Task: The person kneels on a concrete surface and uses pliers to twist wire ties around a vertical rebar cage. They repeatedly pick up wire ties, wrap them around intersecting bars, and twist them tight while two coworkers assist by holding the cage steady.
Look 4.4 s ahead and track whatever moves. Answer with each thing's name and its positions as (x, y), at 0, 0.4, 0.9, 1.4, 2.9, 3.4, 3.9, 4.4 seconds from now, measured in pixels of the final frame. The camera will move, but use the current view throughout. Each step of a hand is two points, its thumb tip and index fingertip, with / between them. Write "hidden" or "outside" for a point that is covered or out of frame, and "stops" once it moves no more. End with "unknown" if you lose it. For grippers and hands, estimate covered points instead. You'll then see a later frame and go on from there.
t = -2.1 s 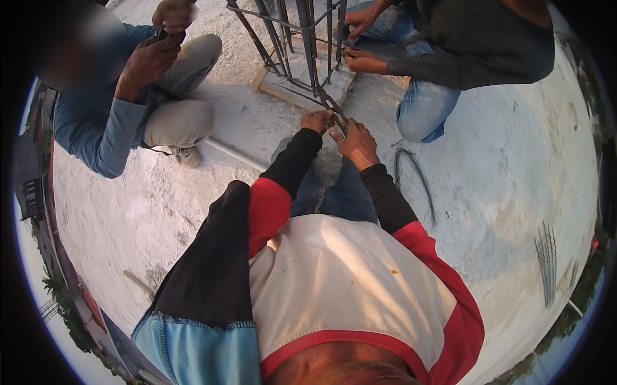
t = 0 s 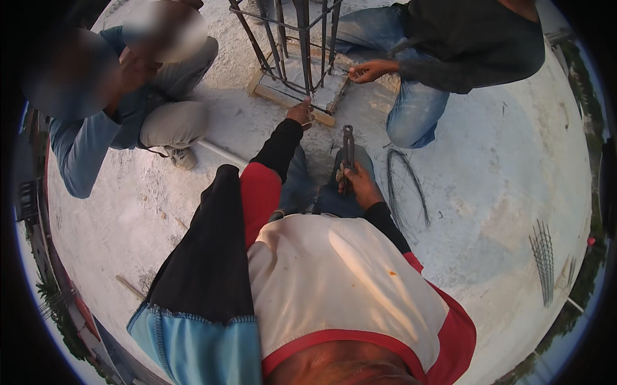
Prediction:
dark metal pliers: (348, 154) (348, 152) (350, 151) (347, 153) (346, 154) (347, 154) (332, 100) (352, 149)
left hand: (308, 99)/(311, 106) (310, 97)/(314, 102) (311, 109)/(309, 110) (298, 108)/(297, 105) (293, 103)/(294, 106) (253, 184)/(253, 179) (257, 214)/(257, 212) (271, 245)/(272, 244)
right hand: (345, 168)/(342, 164) (347, 164)/(343, 162) (348, 164)/(343, 162) (347, 162)/(342, 161) (348, 162)/(343, 162) (348, 159)/(344, 159) (341, 109)/(342, 108) (365, 157)/(369, 147)

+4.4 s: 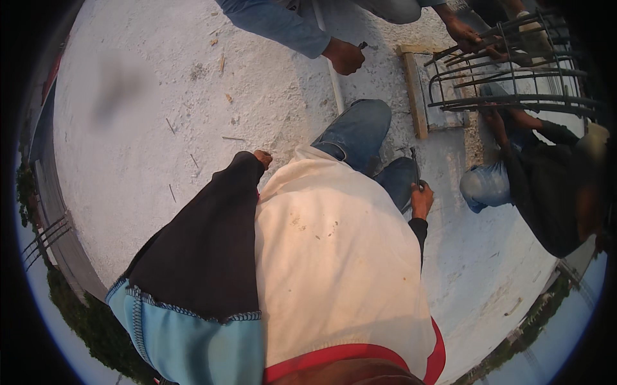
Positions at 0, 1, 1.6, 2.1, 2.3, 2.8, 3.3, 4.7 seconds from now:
dark metal pliers: (415, 170) (400, 141) (397, 146) stops
thin wire tie: hidden hidden hidden hidden (417, 201) (416, 183) (447, 158) (444, 162)
left hand: (269, 159)/(269, 159) (291, 126)/(293, 123) (304, 104)/(304, 104) (290, 105)/(291, 105) (290, 105)/(291, 104) (381, 120)/(383, 114) (451, 145)/(451, 147) (449, 140)/(445, 146)
right hand: (415, 184)/(421, 180) (398, 155)/(400, 153) (407, 205)/(412, 203) (405, 201)/(410, 200) (413, 200)/(417, 199) (411, 188)/(414, 187) (446, 168)/(452, 168) (445, 177)/(443, 171)

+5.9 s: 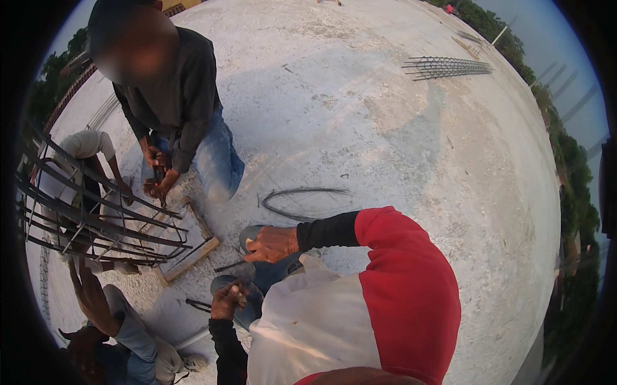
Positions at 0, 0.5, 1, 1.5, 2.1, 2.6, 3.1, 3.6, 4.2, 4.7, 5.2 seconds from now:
thin wire tie: (243, 272) (243, 274) (251, 279) (255, 276) (251, 273) (235, 271) (251, 261) (250, 252) (223, 243) (120, 231) (117, 229)
left hand: (236, 287)/(242, 284) (236, 285)/(242, 285) (246, 295)/(247, 291) (243, 288)/(247, 287) (247, 294)/(245, 287) (213, 287)/(211, 280) (96, 231)/(88, 235) (90, 215)/(93, 210) (89, 214)/(97, 218) (95, 215)/(94, 212) (80, 232)/(87, 218)
right hand: (258, 257)/(255, 256) (260, 264)/(257, 263) (268, 267)/(268, 265) (268, 264)/(266, 266) (261, 264)/(253, 264) (256, 257)/(250, 256) (261, 260)/(258, 258) (260, 253)/(259, 250) (242, 243)/(238, 242) (128, 230)/(124, 227) (126, 232)/(121, 227)

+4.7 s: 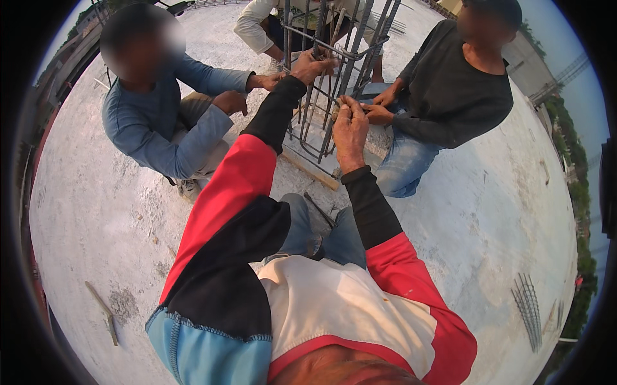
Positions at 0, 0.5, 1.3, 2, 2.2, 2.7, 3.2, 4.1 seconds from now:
thin wire tie: (337, 96) (338, 93) (344, 113) (381, 206) (368, 208) (316, 222) (296, 208) (329, 39)
left hand: (339, 62)/(335, 57) (311, 45)/(326, 50) (313, 42)/(325, 48) (312, 38)/(313, 42) (308, 47)/(310, 43) (288, 48)/(298, 37) (306, 35)/(316, 44) (324, 38)/(339, 52)
right hand: (345, 108)/(341, 99) (343, 105)/(341, 96) (350, 132)/(348, 119) (386, 239)/(385, 230) (361, 241)/(357, 236) (320, 249)/(315, 246) (312, 227)/(309, 220) (334, 48)/(340, 36)

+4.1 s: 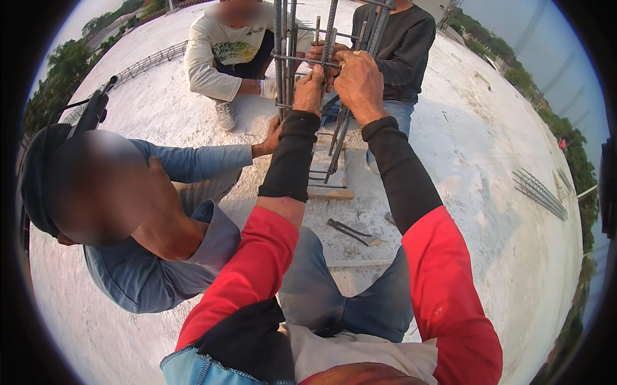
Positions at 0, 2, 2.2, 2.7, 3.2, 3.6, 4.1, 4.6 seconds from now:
thin wire tie: (330, 60) (323, 65) (316, 63) (291, 48) (294, 57) (308, 69) (323, 67) (291, 64)
left hand: (318, 60)/(332, 70) (314, 74)/(312, 59) (303, 69)/(305, 55) (282, 44)/(281, 40) (295, 62)/(287, 60) (310, 69)/(307, 71) (325, 70)/(320, 68) (300, 73)/(293, 68)
right hand: (341, 67)/(338, 53) (327, 56)/(313, 49) (326, 51)/(312, 49) (310, 68)/(310, 64) (300, 66)/(301, 64) (318, 74)/(318, 71) (323, 75)/(322, 75) (304, 78)/(305, 73)

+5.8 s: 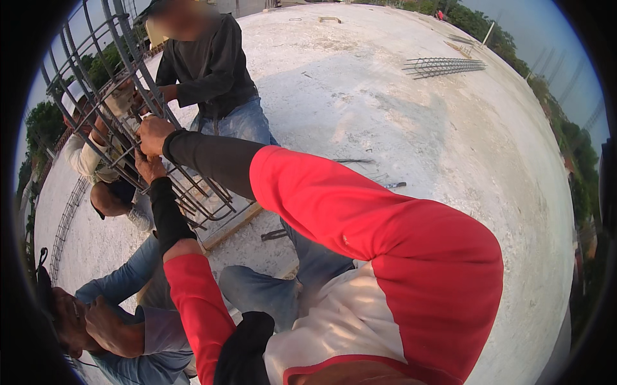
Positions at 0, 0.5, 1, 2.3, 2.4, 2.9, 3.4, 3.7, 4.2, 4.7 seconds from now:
thin wire tie: (142, 146) (139, 146) (148, 138) (149, 136) (148, 137) (143, 141) (144, 146) (153, 143) (151, 137) (143, 139)
left hand: (153, 144)/(145, 140) (147, 140)/(143, 140) (148, 148)/(153, 142) (150, 143)/(146, 144) (150, 140)/(148, 141) (131, 153)/(135, 154) (124, 156)/(127, 160) (147, 153)/(148, 156) (163, 135)/(161, 137) (154, 138)/(143, 142)
right hand: (143, 148)/(145, 139) (140, 141)/(145, 133) (151, 135)/(145, 132) (153, 140)/(151, 132) (153, 139)/(149, 132) (160, 134)/(157, 134) (148, 129)/(153, 131) (154, 132)/(155, 130) (148, 137)/(151, 134) (150, 137)/(148, 131)

